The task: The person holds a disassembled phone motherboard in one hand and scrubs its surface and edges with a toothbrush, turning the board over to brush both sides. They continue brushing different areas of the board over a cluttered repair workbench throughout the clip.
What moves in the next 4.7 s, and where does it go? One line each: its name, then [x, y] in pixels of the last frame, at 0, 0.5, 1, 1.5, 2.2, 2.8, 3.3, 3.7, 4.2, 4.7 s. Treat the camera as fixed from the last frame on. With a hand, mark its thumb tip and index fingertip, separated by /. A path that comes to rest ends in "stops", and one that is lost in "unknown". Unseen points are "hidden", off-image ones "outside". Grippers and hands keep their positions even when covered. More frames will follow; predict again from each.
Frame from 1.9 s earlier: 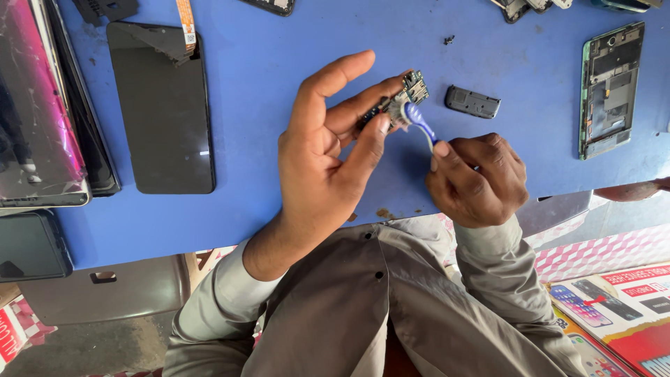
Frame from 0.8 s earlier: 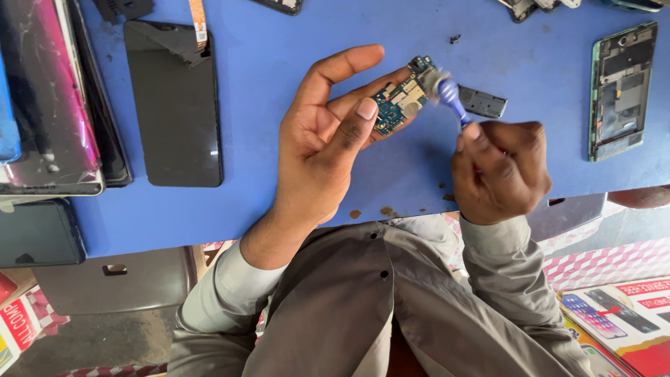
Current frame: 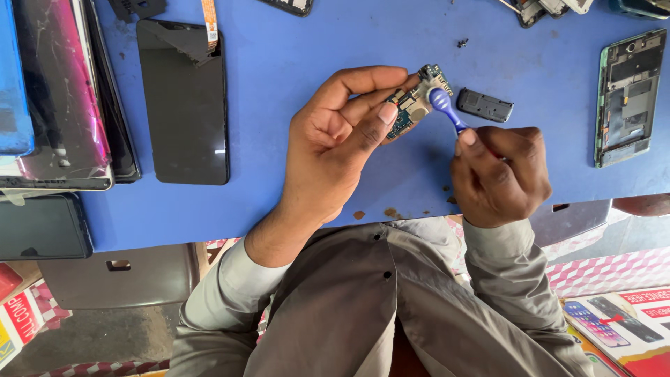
phone motherboard: [415, 103] [412, 105] [410, 102] [433, 119] [435, 134] [419, 132] [391, 98] [393, 84] [401, 85] [403, 86]
blue, white and pink toothbrush: [461, 128] [459, 127] [493, 138] [488, 152] [484, 148] [471, 150] [471, 133] [445, 119] [450, 119] [448, 127]
left hand: [389, 110]/[396, 82] [387, 104]/[398, 76] [401, 117]/[401, 83] [416, 131]/[401, 146] [413, 158]/[408, 155] [415, 150]/[415, 115] [390, 115]/[377, 88] [390, 103]/[387, 81] [397, 103]/[398, 82] [399, 102]/[402, 85]
right hand: [463, 133]/[461, 133] [462, 135]/[460, 137] [480, 134]/[522, 119] [464, 153]/[489, 142] [439, 159]/[461, 127] [429, 150]/[447, 112] [468, 144]/[484, 108] [447, 131]/[448, 113] [455, 130]/[458, 110] [457, 136]/[462, 115]

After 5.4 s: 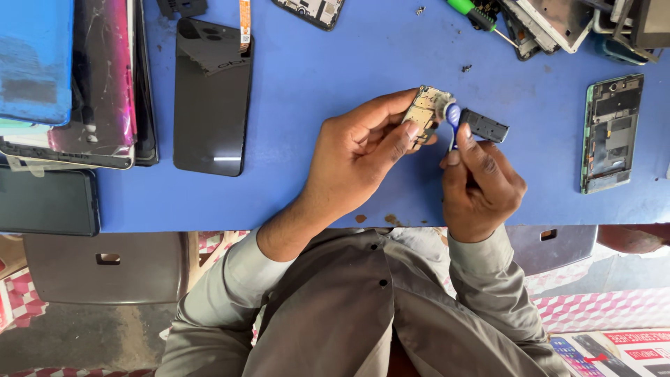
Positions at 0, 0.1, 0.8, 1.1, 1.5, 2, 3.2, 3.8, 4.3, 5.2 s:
phone motherboard: [424, 113] [416, 115] [422, 122] [419, 130] [417, 131] [423, 129] [422, 123] [424, 130] [428, 129] [430, 129]
blue, white and pink toothbrush: [454, 138] [432, 146] [440, 144] [411, 159] [432, 146] [430, 148] [420, 155] [447, 158] [454, 155] [434, 183]
left hand: [415, 124]/[428, 86] [406, 133]/[417, 96] [401, 125]/[432, 105] [365, 129]/[439, 105] [357, 145]/[444, 107] [352, 119]/[449, 107] [291, 113]/[430, 97] [287, 124]/[438, 91] [287, 126]/[445, 93] [281, 130]/[442, 107]
right hand: [455, 151]/[458, 125] [450, 156]/[449, 132] [445, 160]/[443, 141] [437, 164]/[434, 151] [441, 165]/[438, 146] [447, 158]/[444, 143] [436, 165]/[431, 154] [445, 163]/[449, 151] [450, 165]/[456, 148] [447, 183]/[448, 171]

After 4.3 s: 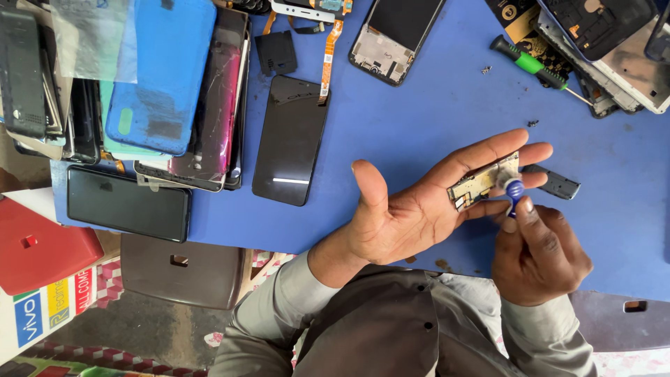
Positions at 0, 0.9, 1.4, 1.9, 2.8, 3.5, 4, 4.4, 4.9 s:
phone motherboard: [485, 181] [487, 183] [479, 186] [472, 178] [463, 175] [480, 189] [479, 213] [482, 210] [493, 192]
blue, white and pink toothbrush: [514, 206] [490, 233] [465, 227] [487, 199] [501, 200] [555, 210] [547, 219] [523, 225] [523, 246]
left hand: [349, 168]/[505, 147] [344, 171]/[502, 161] [347, 171]/[500, 161] [360, 176]/[489, 142] [412, 183]/[485, 149] [464, 204]/[493, 168] [469, 224]/[494, 193] [473, 214]/[487, 199] [471, 202]/[485, 156]
right hand: [509, 215]/[517, 199] [504, 234]/[506, 222] [481, 222]/[486, 221] [487, 210]/[490, 200] [499, 209]/[502, 207] [530, 209]/[547, 186] [500, 220]/[519, 191] [477, 210]/[493, 204] [483, 208]/[512, 212]

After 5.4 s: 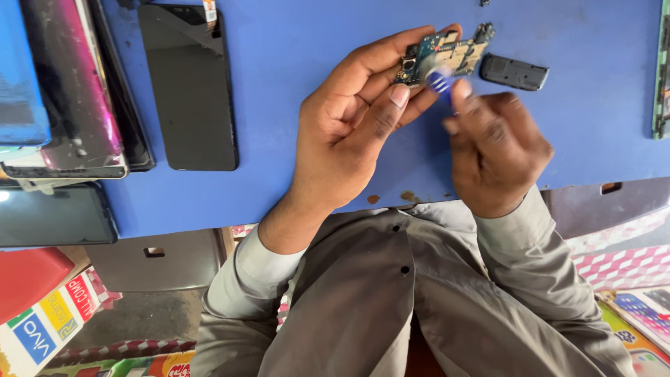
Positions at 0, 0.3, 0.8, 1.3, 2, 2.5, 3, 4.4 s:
phone motherboard: [446, 57] [444, 63] [436, 58] [452, 68] [431, 67] [444, 70] [450, 76] [424, 60]
blue, white and pink toothbrush: [450, 101] [490, 100] [459, 111] [439, 121] [477, 109] [485, 106] [508, 98] [463, 108]
left hand: [401, 92]/[415, 44] [400, 88]/[418, 44] [392, 84]/[405, 46] [369, 85]/[410, 64] [396, 86]/[399, 65] [412, 99]/[424, 56] [414, 100]/[428, 51] [399, 81]/[404, 43]
right hand: [455, 113]/[462, 85] [475, 110]/[489, 90] [464, 116]/[484, 88] [453, 119]/[458, 96] [472, 116]/[493, 82] [476, 115]/[500, 83] [488, 110]/[521, 69] [464, 118]/[476, 87]

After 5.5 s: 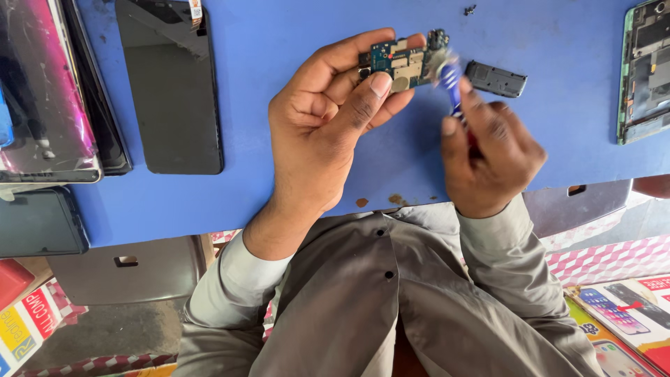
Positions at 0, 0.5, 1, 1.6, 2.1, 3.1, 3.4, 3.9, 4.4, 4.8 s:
phone motherboard: [403, 63] [391, 65] [360, 43] [357, 115] [384, 98] [412, 60] [398, 58] [399, 50] [418, 51] [445, 59]
blue, white and pink toothbrush: [457, 109] [547, 94] [575, 95] [598, 85] stops
left hand: [379, 82]/[384, 46] [367, 77]/[373, 44] [344, 63]/[339, 15] [335, 125]/[337, 91] [363, 111]/[363, 68] [389, 76]/[386, 42] [383, 75]/[376, 46] [385, 64]/[379, 38] [406, 61]/[401, 27] [439, 48]/[445, 21]
right hand: [447, 114]/[463, 82] [530, 101]/[545, 71] [556, 107]/[579, 76] [520, 117]/[525, 100] [489, 74]/[502, 53] outside outside outside outside outside

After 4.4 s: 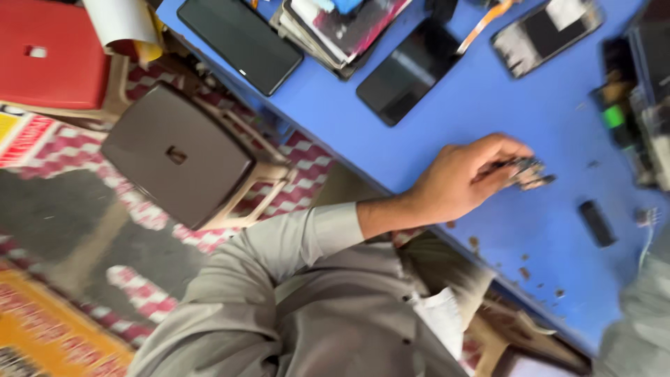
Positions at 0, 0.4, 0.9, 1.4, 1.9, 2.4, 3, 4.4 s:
phone motherboard: [526, 173] [538, 191] [573, 163] [611, 134] [578, 118] [584, 126] [614, 106] [616, 86]
blue, white and pink toothbrush: [648, 236] [648, 236] [648, 236] [648, 236] [648, 236] [648, 236] [663, 165] [625, 143]
left hand: [512, 173]/[525, 152] [539, 182]/[555, 167] unknown
right hand: [614, 134]/[600, 146] [620, 155]/[617, 172] unknown

